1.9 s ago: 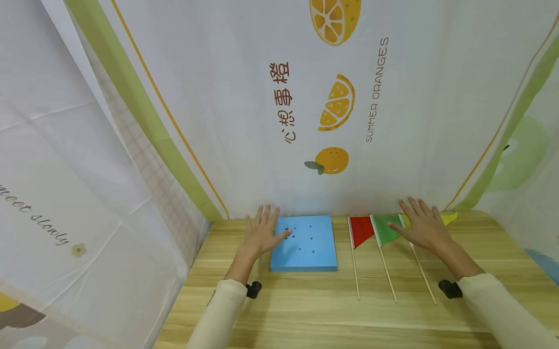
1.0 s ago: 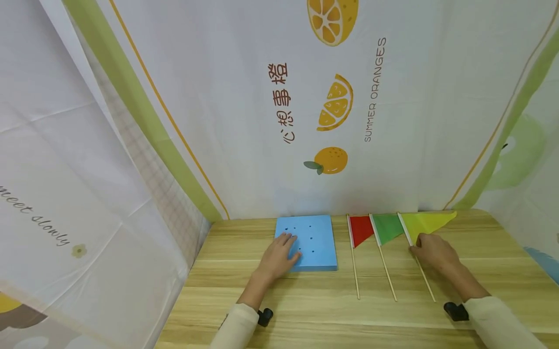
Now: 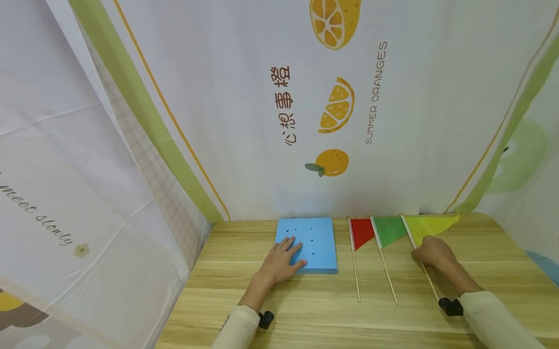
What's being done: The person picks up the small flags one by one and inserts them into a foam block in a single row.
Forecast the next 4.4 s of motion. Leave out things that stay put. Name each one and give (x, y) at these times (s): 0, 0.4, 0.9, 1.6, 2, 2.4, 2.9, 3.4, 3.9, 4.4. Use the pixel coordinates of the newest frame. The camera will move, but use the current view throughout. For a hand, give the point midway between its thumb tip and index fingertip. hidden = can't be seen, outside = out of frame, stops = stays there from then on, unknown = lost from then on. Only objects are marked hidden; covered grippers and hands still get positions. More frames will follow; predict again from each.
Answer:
yellow flag on a wooden stick: (418, 229) (420, 229) (418, 224) (411, 209) (412, 200) (407, 192) (401, 183) (391, 178) (381, 176) (370, 184)
right hand: (418, 258) (418, 260) (414, 252) (407, 240) (405, 237) (400, 228) (392, 220) (382, 214) (371, 211) (362, 208)

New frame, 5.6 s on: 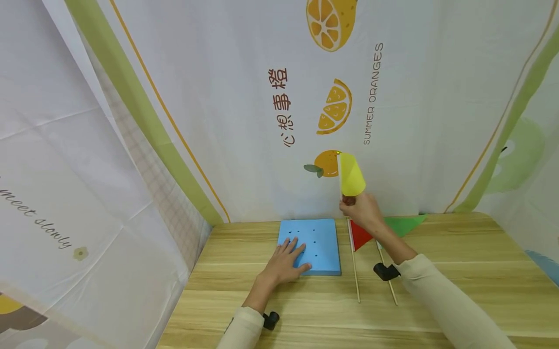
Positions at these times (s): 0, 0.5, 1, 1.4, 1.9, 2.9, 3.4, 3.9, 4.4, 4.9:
yellow flag on a wooden stick: (350, 179) (344, 178) (337, 176) (329, 176) (323, 176) (319, 184) (318, 187) (318, 188) stops
right hand: (340, 203) (331, 201) (324, 198) (317, 197) (312, 196) (308, 203) (309, 204) (314, 205) (335, 206) (358, 213)

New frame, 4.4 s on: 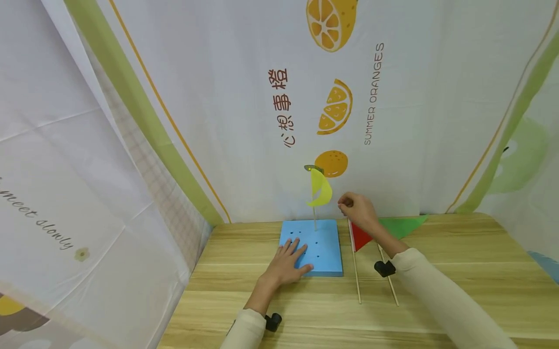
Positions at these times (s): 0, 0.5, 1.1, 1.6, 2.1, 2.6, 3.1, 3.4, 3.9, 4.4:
green flag on a wooden stick: (394, 227) (394, 227) (394, 227) (394, 227) (386, 234) (386, 235) (391, 236) (389, 236) (389, 232) (383, 219)
right hand: (336, 206) (359, 214) (377, 229) (382, 249) (380, 263) (387, 268) (388, 269) (388, 269) (386, 262) (382, 253)

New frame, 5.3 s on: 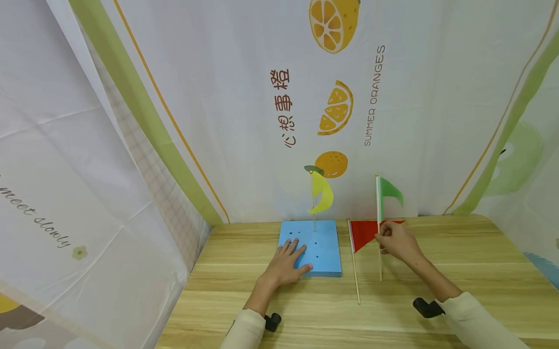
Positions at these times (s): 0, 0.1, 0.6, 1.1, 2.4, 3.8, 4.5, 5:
green flag on a wooden stick: (383, 196) (383, 194) (379, 189) (373, 192) (346, 190) (323, 188) (321, 192) (321, 198)
right hand: (374, 239) (373, 238) (368, 233) (359, 229) (331, 223) (310, 215) (309, 216) (309, 222)

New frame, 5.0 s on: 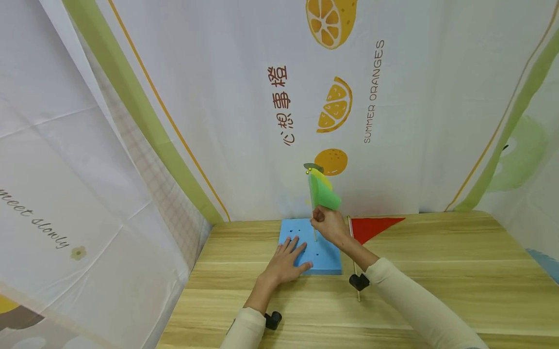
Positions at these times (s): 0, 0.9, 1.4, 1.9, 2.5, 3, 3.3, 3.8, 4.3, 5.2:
red flag on a wooden stick: (364, 230) (364, 230) (364, 230) (364, 230) (364, 230) (364, 230) (364, 230) (362, 239) (358, 240) (366, 240)
right hand: (309, 220) (310, 222) (312, 223) (325, 224) (348, 230) (355, 242) (355, 251) (352, 259) (360, 262) (360, 262)

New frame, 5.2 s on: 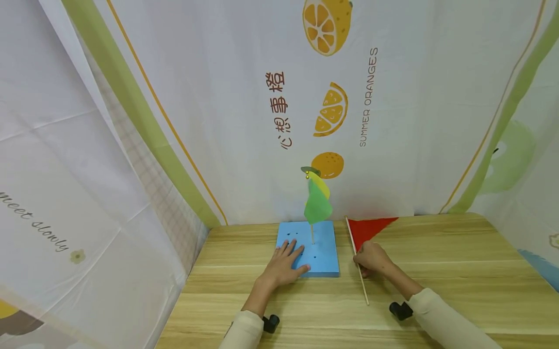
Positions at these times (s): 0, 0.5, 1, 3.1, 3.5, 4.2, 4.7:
red flag on a wooden stick: (362, 232) (360, 227) (356, 213) (350, 186) (347, 186) (341, 186) (332, 190)
right hand: (358, 264) (353, 257) (349, 248) (335, 227) (334, 226) (329, 225) (322, 227)

